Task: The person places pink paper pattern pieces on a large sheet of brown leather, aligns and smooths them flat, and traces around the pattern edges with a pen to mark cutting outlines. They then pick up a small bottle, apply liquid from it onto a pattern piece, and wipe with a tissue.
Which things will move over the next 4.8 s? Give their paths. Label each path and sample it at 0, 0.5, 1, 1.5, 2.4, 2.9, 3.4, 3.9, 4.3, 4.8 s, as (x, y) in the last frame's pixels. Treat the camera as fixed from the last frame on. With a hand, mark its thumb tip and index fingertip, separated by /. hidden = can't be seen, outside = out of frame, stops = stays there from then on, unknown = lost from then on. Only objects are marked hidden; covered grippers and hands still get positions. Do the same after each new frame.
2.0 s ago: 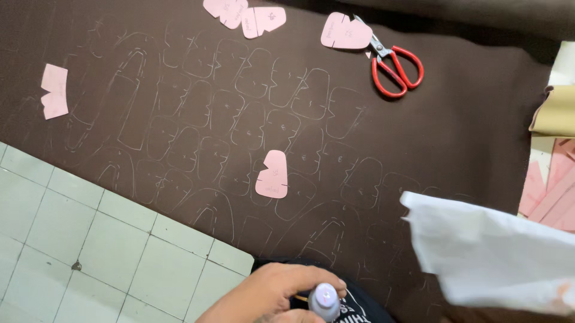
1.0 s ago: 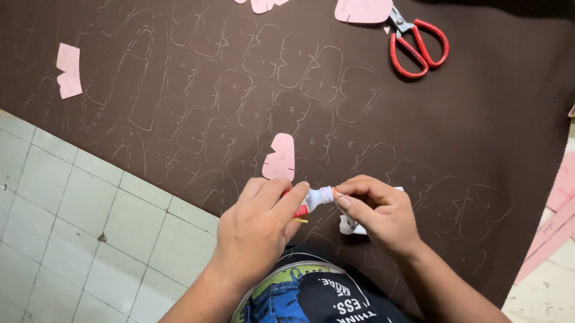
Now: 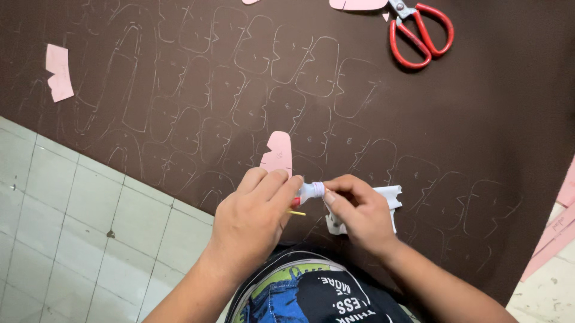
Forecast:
small white bottle with red label: (304, 193) (277, 195) stops
white tissue cloth: (368, 208) (403, 183) (407, 172) (411, 162) (409, 158) (412, 152) (409, 156) (404, 149) (403, 155) (404, 159)
thin yellow pen: (296, 213) (268, 205) stops
left hand: (290, 204)/(298, 181) (288, 203)/(276, 180) (286, 207)/(272, 186) stops
right hand: (331, 198)/(325, 189) (386, 97)/(385, 92) (379, 88)/(380, 85) (378, 86)/(376, 85) (377, 78)/(378, 76) (395, 60)/(397, 61) (365, 107)/(365, 106) (344, 112)/(347, 108) (352, 117)/(352, 111) (359, 117)/(360, 111)

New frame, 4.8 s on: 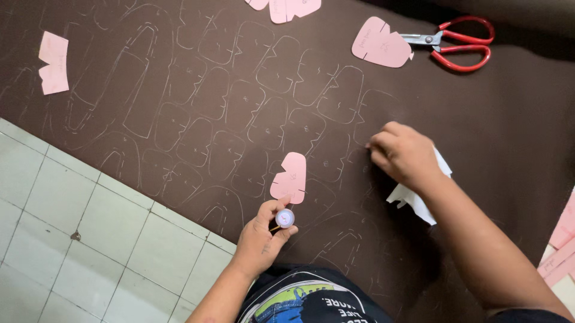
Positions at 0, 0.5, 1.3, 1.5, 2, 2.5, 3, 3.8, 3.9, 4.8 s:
right hand: (374, 148)/(376, 143) (359, 133)/(361, 130) (362, 123)/(364, 121) (358, 137)/(358, 132) (360, 139)/(359, 135) (365, 143)/(364, 138) (381, 152)/(380, 147) (356, 136)/(357, 132) (356, 139)/(357, 134) (368, 130)/(367, 126)

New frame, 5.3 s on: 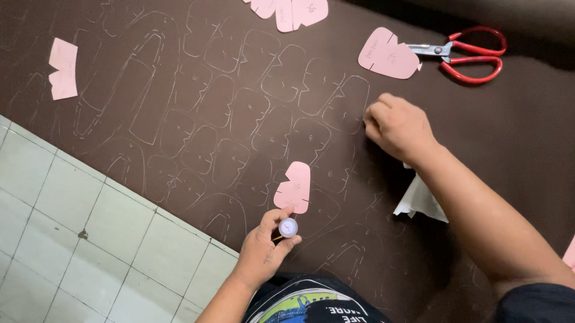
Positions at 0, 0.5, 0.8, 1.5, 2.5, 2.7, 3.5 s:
small white bottle with red label: (287, 228) (288, 228) (288, 228) (303, 203) (315, 144) (336, 106) (338, 104)
white tissue cloth: (420, 199) (425, 196) (422, 188) (415, 192) (390, 180) (399, 176) (399, 180)
left hand: (298, 239)/(287, 215) (298, 240)/(286, 215) (298, 240)/(287, 216) (311, 218)/(299, 194) (324, 158)/(317, 131) (346, 121)/(337, 88) (349, 117)/(339, 88)
right hand: (371, 117)/(374, 114) (373, 126)/(375, 123) (373, 108)/(378, 105) (376, 136)/(372, 133) (383, 137)/(380, 130) (378, 104)/(378, 100) (372, 122)/(372, 116)

